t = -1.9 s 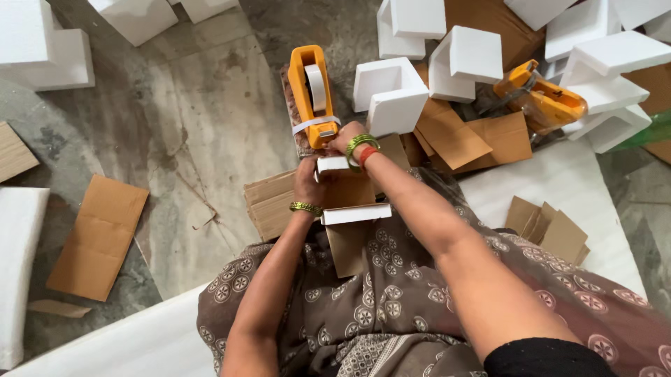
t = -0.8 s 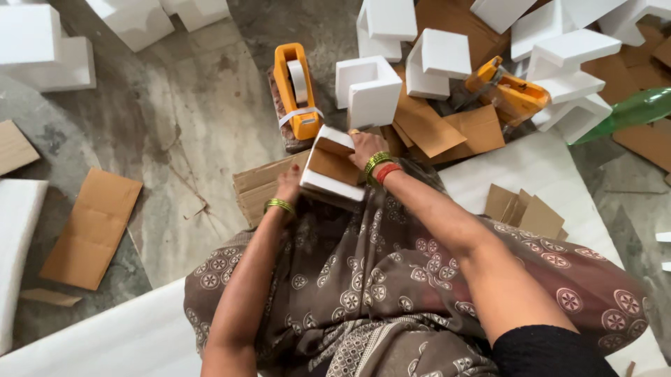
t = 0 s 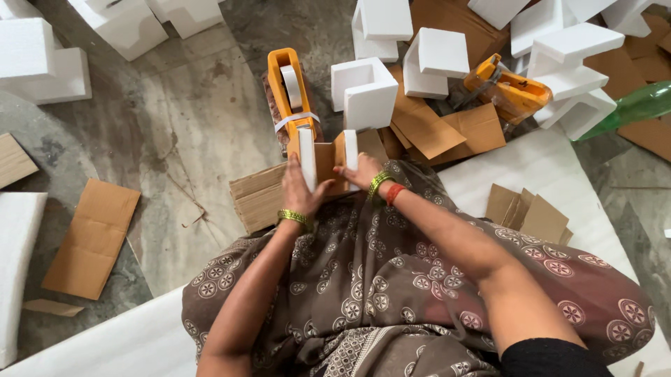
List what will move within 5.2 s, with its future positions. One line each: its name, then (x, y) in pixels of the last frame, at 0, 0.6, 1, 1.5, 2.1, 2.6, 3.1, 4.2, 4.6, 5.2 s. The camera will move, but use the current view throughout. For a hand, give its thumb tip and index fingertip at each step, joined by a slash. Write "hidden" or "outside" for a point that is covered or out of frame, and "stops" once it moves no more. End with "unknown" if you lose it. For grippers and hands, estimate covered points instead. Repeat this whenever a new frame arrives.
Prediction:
white foam U-piece covered with cardboard: (326, 162) (313, 180) (310, 181) (311, 180) (314, 182) (307, 186) (308, 192) (325, 180) (326, 181) (329, 184)
left hand: (328, 182)/(291, 155) (286, 168)/(298, 146) (293, 168)/(296, 147) (288, 168)/(300, 145) (288, 170)/(303, 146) (284, 175)/(297, 151) (284, 180)/(293, 158) (303, 167)/(307, 149) (313, 168)/(308, 150) (314, 172)/(305, 154)
right hand: (337, 171)/(360, 168) (307, 119)/(312, 119) (314, 127)/(317, 131) (332, 173)/(333, 176) (323, 160)/(333, 150) (307, 134)/(307, 138) (308, 155)/(319, 154) (314, 179)/(319, 183) (322, 178)/(317, 169) (302, 132)/(305, 138)

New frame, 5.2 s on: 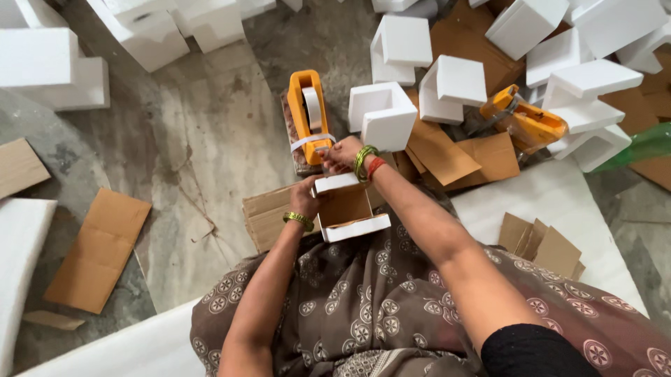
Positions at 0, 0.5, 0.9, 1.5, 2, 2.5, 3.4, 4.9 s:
white foam U-piece covered with cardboard: (347, 207) (346, 206) (347, 209) (344, 202) (344, 203) (343, 200) (347, 189) (347, 203)
left hand: (332, 194)/(324, 176) (331, 191)/(314, 174) (333, 195)/(325, 178) (322, 185)/(315, 180) (307, 185)/(294, 152) (323, 191)/(319, 168) (327, 184)/(321, 165) (325, 198)/(321, 176)
right hand: (322, 153)/(325, 160) (322, 166)/(334, 161) (329, 155)/(335, 150) (363, 201)/(364, 183) (353, 183)/(337, 167) (325, 136)/(325, 138) (350, 202)/(349, 195) (326, 153)/(324, 157)

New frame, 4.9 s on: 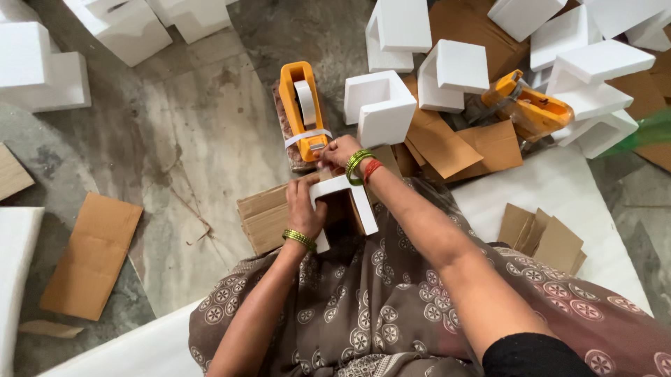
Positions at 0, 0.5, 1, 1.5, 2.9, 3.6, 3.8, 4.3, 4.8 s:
white foam U-piece covered with cardboard: (342, 207) (342, 214) (345, 209) (379, 241) hidden hidden hidden hidden hidden
white foam U-piece: (380, 107) (380, 107) (380, 107) (380, 107) (370, 115) (343, 73) (343, 73) (343, 76) (397, 100)
long tan cardboard strip: (263, 216) (263, 216) (263, 216) (263, 216) (320, 202) (322, 195) (318, 195) (318, 199) (319, 193)
left hand: (319, 202)/(314, 180) (319, 205)/(314, 184) (325, 202)/(314, 174) (191, 193)/(173, 181) (257, 211)/(237, 197) (258, 210)/(233, 193) (253, 203)/(233, 196) (254, 209)/(246, 205) (260, 202)/(247, 203)
right hand: (320, 153)/(318, 158) (317, 178)/(331, 163) (346, 198)/(342, 177) (289, 135)/(287, 124) (378, 170)/(393, 145) (376, 124)/(381, 90) (361, 99)/(371, 69) (330, 77)/(337, 24) (375, 115)/(394, 95)

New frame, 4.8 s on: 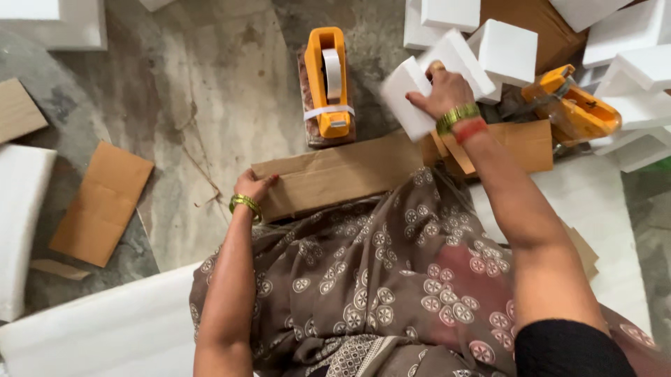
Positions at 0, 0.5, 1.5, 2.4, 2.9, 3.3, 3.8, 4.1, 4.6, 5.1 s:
white foam U-piece: (435, 84) (366, 165) (350, 163) (348, 163) (345, 174) (337, 177) (347, 179) (347, 175) (348, 174) (334, 184)
long tan cardboard strip: (338, 174) (308, 186) (321, 173) (395, 159) (379, 157) hidden hidden hidden hidden hidden
creased orange-brown cardboard piece: (455, 150) (455, 150) (455, 150) (455, 150) (455, 150) (455, 150) (460, 125) (451, 126) (451, 119) (344, 170)
white foam U-piece: (505, 54) (505, 54) (505, 54) (505, 54) (505, 54) (505, 54) (505, 54) (506, 51) (504, 56) (497, 65)
left hand: (276, 176)/(263, 175) (272, 175)/(263, 172) (338, 171)/(312, 148) (334, 166)/(307, 146) (330, 161)/(317, 138) (347, 217)/(332, 148) (341, 220)/(346, 152) (343, 217)/(346, 149) (345, 217)/(346, 147) (329, 191)/(323, 151)
right hand: (409, 97)/(432, 78) (325, 172)/(341, 159) (330, 197)/(323, 157) (381, 158)/(386, 151) (383, 166)/(372, 169) (353, 195)/(349, 189) (443, 132)/(468, 100) (448, 137)/(476, 106) (464, 118)/(470, 107) (355, 172)/(360, 149)

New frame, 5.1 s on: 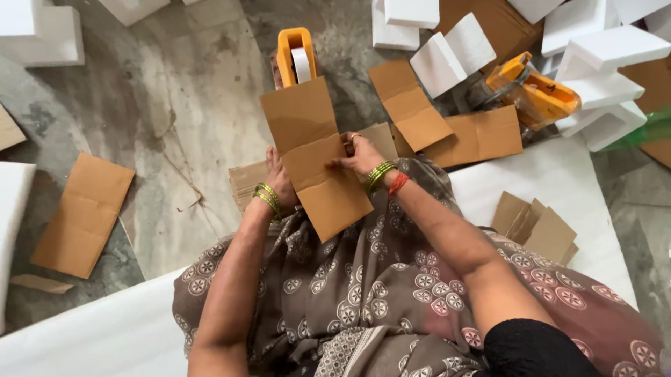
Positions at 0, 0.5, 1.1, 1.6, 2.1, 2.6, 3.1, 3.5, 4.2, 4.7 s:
white foam U-piece: (309, 175) (296, 185) (324, 171) (324, 170) (323, 168) (316, 167) (311, 169) (311, 175) (314, 177) (316, 177)
long tan cardboard strip: hidden (333, 229) (334, 223) (337, 226) (334, 223) (333, 224) (325, 225) (318, 230) stops
creased orange-brown cardboard piece: (316, 159) (326, 155) (319, 171) (320, 170) (320, 167) (313, 168) (308, 171) (306, 172) (303, 177) (311, 176)
left hand: (309, 187)/(299, 147) (300, 187)/(292, 132) (300, 151)/(304, 140) (297, 146)/(303, 134) (299, 152)/(301, 131) (296, 154)/(301, 135) (293, 152)/(296, 136) (295, 161)/(300, 140) (289, 159)/(308, 139) (290, 163)/(309, 144)
right hand: (331, 165)/(334, 143) (334, 163)/(344, 145) (324, 175)/(332, 164) (325, 165)/(331, 157) (326, 160)/(345, 158) (322, 203)/(312, 172) (327, 105)/(326, 104) (303, 110)/(313, 115) (331, 174)/(329, 174) (332, 159)/(338, 150)

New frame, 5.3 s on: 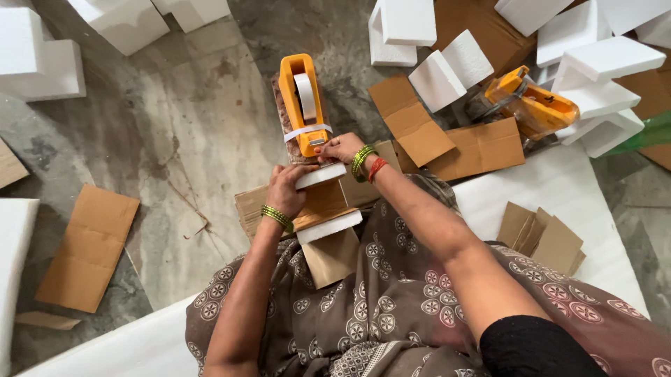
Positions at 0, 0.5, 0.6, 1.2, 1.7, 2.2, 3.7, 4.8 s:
white foam U-piece: (325, 202) (326, 204) (323, 200) (334, 205) (346, 199) (349, 203) (337, 206) (342, 209)
creased orange-brown cardboard piece: (323, 202) (324, 205) (321, 201) (329, 205) (333, 199) (333, 204) (332, 206) (337, 208)
left hand: (299, 189)/(315, 168) (298, 195)/(307, 174) (296, 191)/(296, 170) (314, 192)/(312, 173) (319, 180)/(318, 161) (328, 190)/(332, 164) (319, 194)/(316, 178) (321, 190)/(322, 176)
right hand: (320, 151)/(320, 153) (324, 166)/(338, 162) (325, 165)/(339, 165) (313, 133)/(322, 136) (345, 179)/(341, 184) (338, 195)/(341, 193) (321, 152)/(326, 160) (322, 151)/(323, 156)

